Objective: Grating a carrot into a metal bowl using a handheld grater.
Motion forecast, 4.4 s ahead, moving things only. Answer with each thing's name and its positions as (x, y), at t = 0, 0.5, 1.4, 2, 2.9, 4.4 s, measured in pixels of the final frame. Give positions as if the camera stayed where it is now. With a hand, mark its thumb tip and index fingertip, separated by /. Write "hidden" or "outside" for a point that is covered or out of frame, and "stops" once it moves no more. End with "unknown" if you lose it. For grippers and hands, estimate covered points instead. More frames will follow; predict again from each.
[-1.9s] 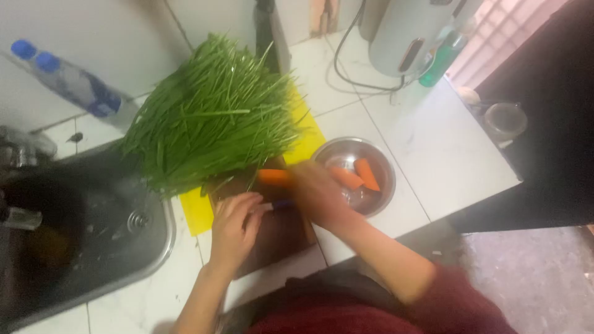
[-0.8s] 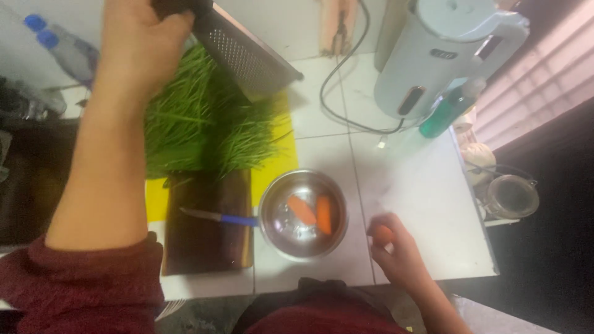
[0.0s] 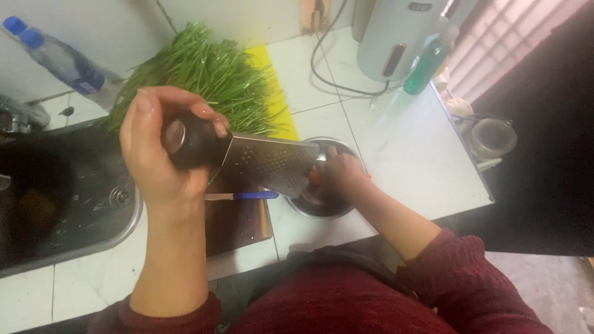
metal grater with black handle: (255, 160) (298, 176) (315, 175) (335, 179) (342, 176) (339, 175)
thick peeled carrot piece: (367, 177) (370, 139) (360, 150) (368, 144) (348, 167) (332, 169)
pale tapered carrot piece: (316, 175) (362, 139) (376, 145) hidden hidden hidden
left hand: (139, 95)/(187, 107) (245, 123)/(271, 133) (287, 132)/(304, 156) (337, 154)/(319, 171) (333, 152)/(317, 166) (330, 153)/(314, 169)
right hand: (322, 178)/(322, 167) (351, 150)/(359, 143) (349, 163)/(355, 157) (393, 109)/(370, 136) (357, 127)/(353, 119) (346, 132)/(348, 133)

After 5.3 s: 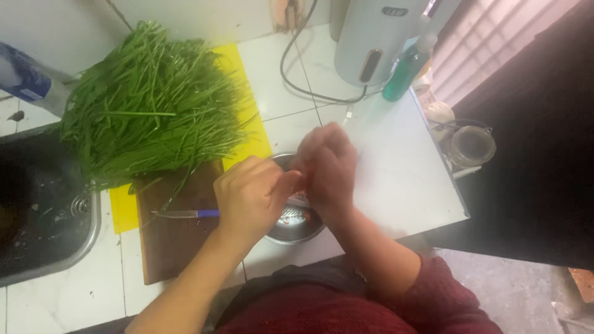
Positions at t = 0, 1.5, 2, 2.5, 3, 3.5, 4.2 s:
thick peeled carrot piece: (305, 178) (304, 183) (311, 187) (308, 166) hidden hidden hidden
left hand: (301, 171)/(276, 190) (290, 169)/(268, 189) (291, 169)/(282, 185) (290, 169)/(266, 192) stops
right hand: (315, 148)/(316, 149) (312, 166)/(314, 150) (320, 167)/(334, 167) (300, 157)/(313, 160) (300, 170)/(315, 166) (300, 175)/(311, 174) (301, 167)/(312, 165)

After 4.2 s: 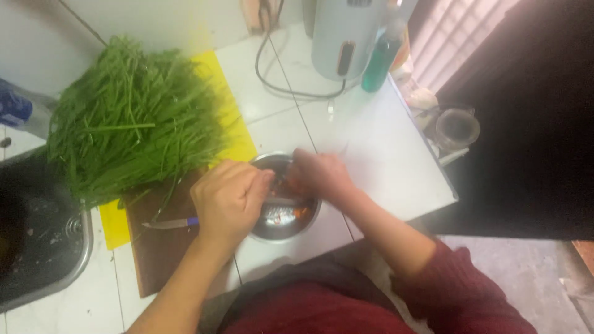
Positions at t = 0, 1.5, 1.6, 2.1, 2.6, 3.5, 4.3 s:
left hand: (271, 170)/(261, 188) (279, 171)/(263, 189) (280, 171)/(268, 190) (277, 170)/(266, 190) (277, 170)/(267, 190) (280, 178)/(270, 189) (279, 183)/(273, 190)
right hand: (290, 164)/(300, 162) (283, 177)/(297, 170) (284, 176)/(297, 169) (281, 177)/(296, 170) (282, 179)/(291, 171) (283, 164)/(294, 160) (277, 171)/(294, 165)

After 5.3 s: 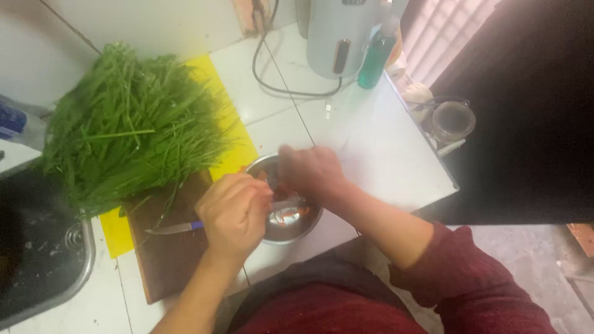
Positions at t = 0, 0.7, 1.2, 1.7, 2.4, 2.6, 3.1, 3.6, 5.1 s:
metal grater with black handle: (281, 201) (285, 203) (282, 200) (274, 195) (284, 207) (282, 201) (278, 197) (270, 204) (269, 200)
left hand: (267, 186)/(265, 193) (271, 188)/(269, 194) (269, 187)/(265, 195) (261, 187)/(258, 195) (274, 186)/(273, 198) (272, 186)/(267, 194) (266, 187)/(263, 195) (259, 187)/(256, 200) (253, 189)/(253, 197)
right hand: (279, 170)/(291, 162) (283, 175)/(297, 169) (279, 172)/(291, 166) (288, 174)/(295, 173) (270, 176)/(289, 173) (279, 178)/(287, 162) (277, 163)/(295, 160) (272, 180)/(282, 165) (281, 181)/(296, 171)

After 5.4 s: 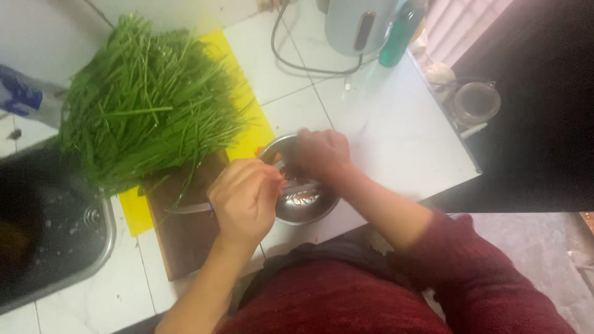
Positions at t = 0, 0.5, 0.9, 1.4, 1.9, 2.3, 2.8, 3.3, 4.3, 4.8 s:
left hand: (278, 170)/(276, 180) (273, 170)/(270, 185) (276, 171)/(271, 187) (273, 173)/(269, 191) (273, 169)/(270, 186) (264, 167)/(267, 183) (277, 166)/(275, 180) (281, 167)/(276, 178) (279, 166)/(276, 182) (268, 173)/(272, 180)
right hand: (297, 151)/(307, 148) (288, 154)/(299, 145) (295, 154)/(303, 151) (279, 154)/(287, 151) (289, 164)/(303, 155) (288, 164)/(297, 158) (298, 163)/(305, 157) (288, 164)/(288, 154) (286, 172)/(295, 161) (284, 156)/(295, 153)

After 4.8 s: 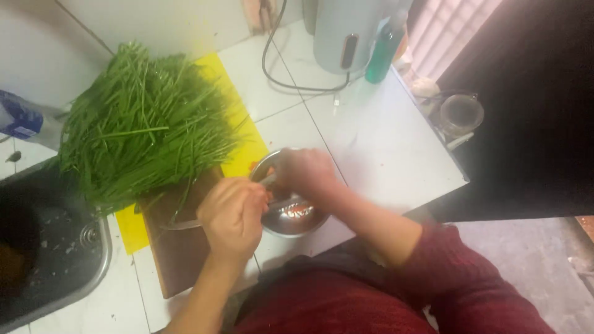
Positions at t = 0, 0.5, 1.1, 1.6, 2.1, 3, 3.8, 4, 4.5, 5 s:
metal grater with black handle: (275, 192) (276, 196) (275, 194) (274, 191) (274, 193) (273, 194) (271, 192) (271, 198) (218, 177) (227, 195)
thick peeled carrot piece: hidden hidden hidden hidden hidden hidden (300, 171) (318, 138) (321, 142) hidden
left hand: (258, 187)/(262, 194) (260, 192)/(264, 203) (256, 191)/(261, 204) (263, 186)/(261, 196) (261, 186)/(259, 195) (257, 186)/(259, 195) (255, 182)/(257, 195) (249, 199)/(251, 210) (88, 194)/(136, 218) (133, 205)/(163, 229)
right hand: (276, 171)/(287, 167) (281, 183)/(288, 174) (287, 193)/(294, 181) (282, 178)/(285, 174) (288, 185)/(291, 176) (287, 185)/(288, 173) (299, 172)/(303, 169) (313, 137)/(324, 137) (307, 174)/(308, 176) (300, 172)/(286, 163)

